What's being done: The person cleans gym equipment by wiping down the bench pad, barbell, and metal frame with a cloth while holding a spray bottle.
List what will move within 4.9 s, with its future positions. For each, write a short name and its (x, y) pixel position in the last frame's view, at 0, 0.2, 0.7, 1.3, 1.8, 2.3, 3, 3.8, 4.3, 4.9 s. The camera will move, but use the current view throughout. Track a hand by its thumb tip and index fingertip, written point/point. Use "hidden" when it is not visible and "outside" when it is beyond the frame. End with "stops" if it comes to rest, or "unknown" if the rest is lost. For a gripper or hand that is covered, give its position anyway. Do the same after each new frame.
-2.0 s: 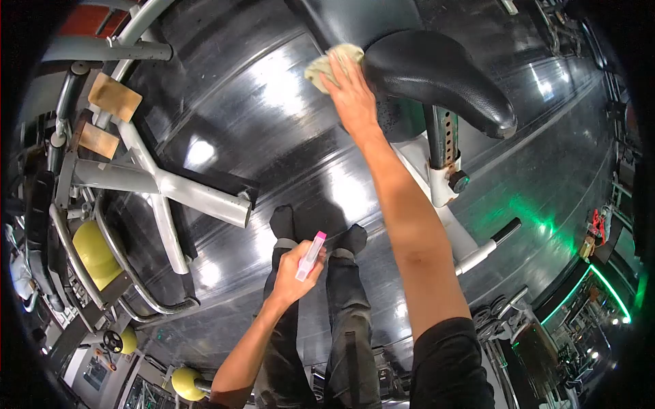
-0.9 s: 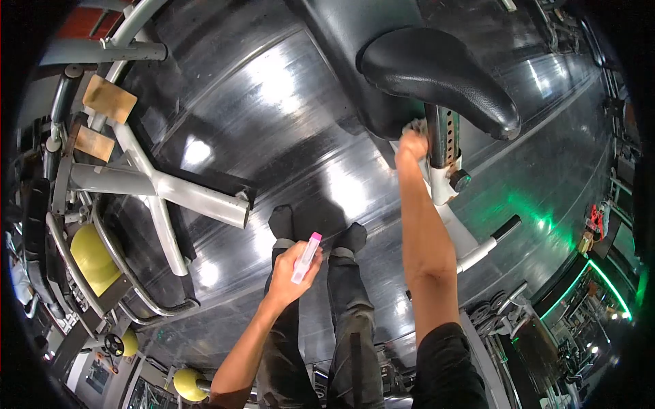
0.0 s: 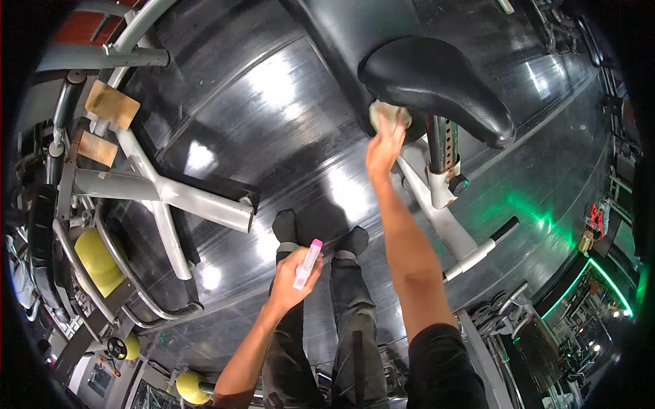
beige cleaning cloth: (389, 115) (380, 149) (357, 177) (436, 147) (447, 298) (507, 380) (502, 400) (564, 246) (534, 201) (445, 132)
spray bottle with pink nozzle: (307, 265) (312, 271) (308, 289) (348, 318) outside outside outside (504, 308) (492, 246) (471, 286)
left hand: (319, 266)/(319, 258) (324, 271)/(323, 262) (323, 290)/(323, 282) (371, 320)/(369, 312) outside/(410, 406) outside outside (518, 299)/(509, 300) (501, 235)/(495, 239) (479, 279)/(475, 277)
right hand: (385, 134)/(384, 113) (385, 158)/(387, 139) (367, 184)/(373, 170) (433, 174)/(427, 150) (460, 311)/(465, 288) (506, 391)/(519, 370) (505, 407)/(515, 389) (571, 255)/(569, 235) (544, 211)/(538, 192) (456, 150)/(441, 142)

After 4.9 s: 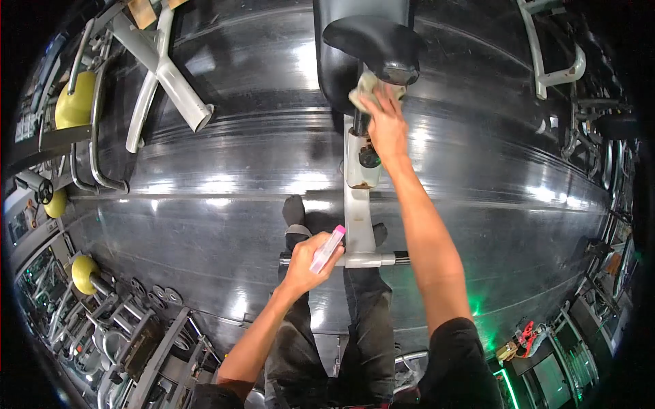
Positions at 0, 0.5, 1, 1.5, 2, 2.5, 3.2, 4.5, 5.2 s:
beige cleaning cloth: (372, 92) (346, 87) (355, 125) (419, 176) (437, 191) (381, 166) (336, 153) (367, 136) (394, 116)
spray bottle with pink nozzle: (327, 251) (314, 241) (306, 251) (319, 246) (332, 252) (326, 258) (316, 257) (311, 258) (304, 264)
left hand: (340, 249)/(337, 244) (329, 239)/(329, 234) (321, 249)/(320, 244) (331, 242)/(327, 238) (342, 251)/(338, 249) (338, 259)/(334, 253) (329, 259)/(324, 253) (323, 259)/(319, 251) (316, 265)/(312, 257)
right hand: (379, 116)/(364, 97) (382, 109)/(357, 93) (383, 137)/(366, 125) (426, 189)/(432, 182) (441, 207)/(448, 202) (365, 194)/(364, 170) (354, 163)/(345, 155) (377, 133)/(393, 122) (390, 138)/(390, 124)

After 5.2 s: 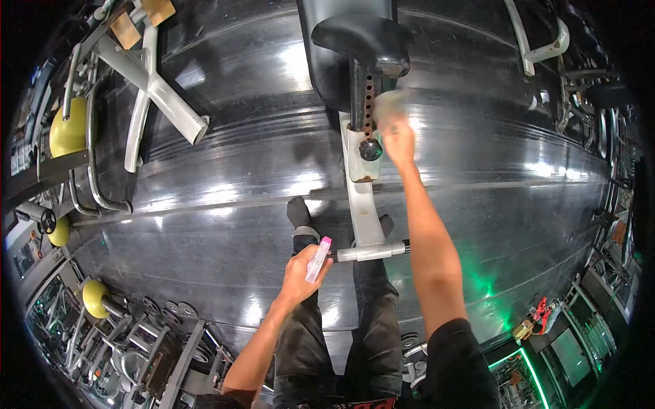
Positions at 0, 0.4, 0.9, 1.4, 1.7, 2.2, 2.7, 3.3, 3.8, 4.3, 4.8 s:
beige cleaning cloth: (389, 108) (395, 156) (377, 182) (390, 143) (348, 204) (339, 133) (329, 207) (361, 183) (367, 148) (369, 237) (369, 268)
spray bottle with pink nozzle: (318, 261) (320, 257) (317, 254) (321, 254) (311, 253) (310, 254) (305, 258) (318, 255) (322, 259) (305, 296) (285, 307)
left hand: (329, 260)/(325, 252) (334, 257)/(330, 249) (332, 253)/(327, 246) (335, 253)/(331, 246) (327, 252)/(321, 245) (327, 251)/(321, 244) (322, 255)/(317, 249) (335, 253)/(329, 246) (338, 258)/(333, 251) (323, 295)/(320, 292) (297, 312)/(294, 308)
right hand: (387, 130)/(385, 116) (398, 149)/(402, 144) (381, 171)/(385, 166) (382, 158)/(389, 150) (350, 199)/(349, 187) (335, 161)/(337, 154) (346, 203)/(334, 193) (374, 203)/(372, 182) (373, 165)/(369, 139) (379, 234)/(381, 227) (397, 269)/(373, 261)

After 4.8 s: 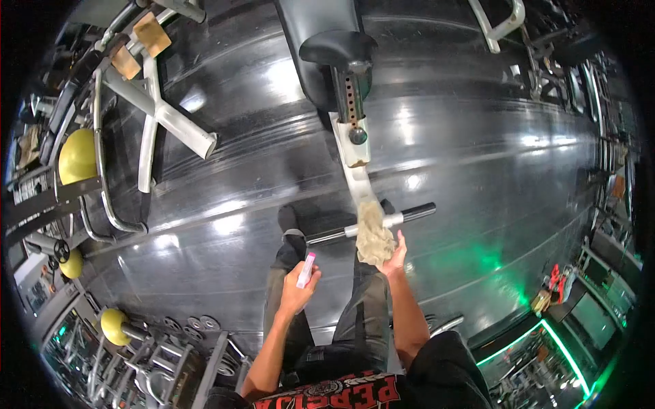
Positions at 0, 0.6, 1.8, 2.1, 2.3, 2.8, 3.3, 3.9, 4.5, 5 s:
beige cleaning cloth: (374, 235) (365, 276) (317, 233) (323, 233) (356, 220) (337, 237) (373, 229) (392, 218) (384, 225) (387, 227)
spray bottle with pink nozzle: (306, 271) (288, 275) (270, 273) (277, 273) (274, 273) (283, 277) (293, 279) (304, 278) (325, 283) (348, 281)
left hand: (317, 273)/(314, 271) (292, 279)/(287, 276) (279, 280)/(277, 278) (285, 280)/(283, 277) (283, 279)/(282, 276) (292, 283)/(291, 279) (302, 283)/(301, 279) (314, 282)/(313, 279) (335, 287)/(334, 284) (359, 284)/(359, 281)
right hand: (397, 232)/(376, 229) (386, 288)/(376, 271) (317, 244)/(315, 239) (319, 248)/(315, 241) (345, 238)/(341, 228) (323, 261)/(321, 244) (385, 227)/(393, 218) (381, 224)/(382, 212) (382, 238)/(378, 224) (392, 233)/(390, 220)

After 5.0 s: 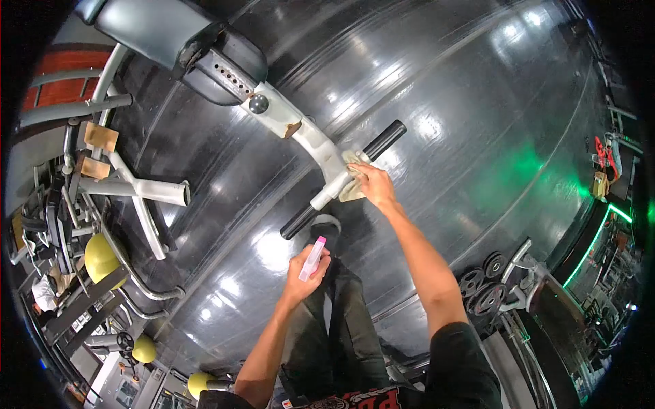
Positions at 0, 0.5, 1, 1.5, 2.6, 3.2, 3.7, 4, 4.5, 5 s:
beige cleaning cloth: (352, 177) (358, 155) (366, 188) (476, 146) hidden hidden hidden hidden hidden hidden
spray bottle with pink nozzle: (312, 260) (323, 232) (337, 231) (421, 255) hidden hidden hidden hidden hidden hidden
left hand: (329, 258)/(327, 255) (336, 232)/(333, 227) (353, 230)/(350, 223) (452, 241)/(443, 233) unknown
right hand: (362, 180)/(351, 167) (364, 169)/(353, 162) (375, 183)/(367, 165) (498, 137)/(481, 132) unknown

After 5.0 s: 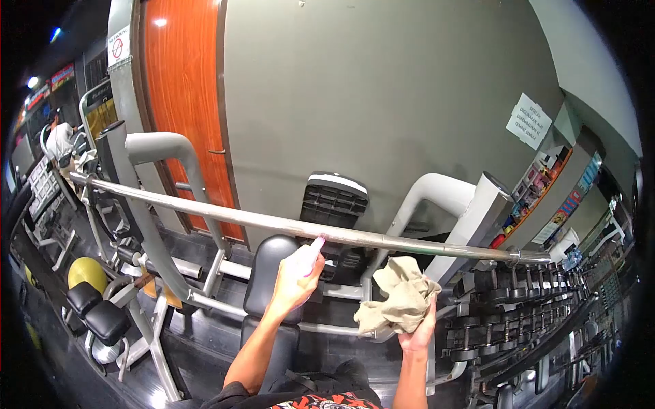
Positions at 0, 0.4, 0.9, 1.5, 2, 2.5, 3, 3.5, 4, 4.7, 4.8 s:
beige cleaning cloth: (398, 299) (328, 224) (367, 241) (323, 222) (361, 221) (322, 228) (327, 281) (344, 261) (389, 279) (381, 232) (385, 234)
spray bottle with pink nozzle: (308, 260) (279, 285) (282, 309) (274, 335) (286, 342) (277, 346) (273, 348) (272, 345) (279, 344) (290, 346) (295, 345)
left hand: (322, 260)/(319, 258) (293, 281)/(289, 264) (299, 306)/(297, 298) (294, 331)/(291, 326) (305, 341)/(302, 335) (295, 345)/(293, 339) (292, 346)/(290, 341) (289, 344)/(288, 340) (295, 343)/(294, 339) (306, 346)/(306, 343) (312, 345)/(312, 342)
right hand: (435, 295)/(423, 278) (306, 241)/(298, 220) (362, 262)/(356, 247) (295, 224)/(287, 217) (363, 220)/(358, 216) (331, 239)/(316, 225) (353, 273)/(347, 266) (351, 259)/(350, 245) (410, 273)/(403, 260) (371, 246)/(373, 226) (379, 251)/(378, 230)

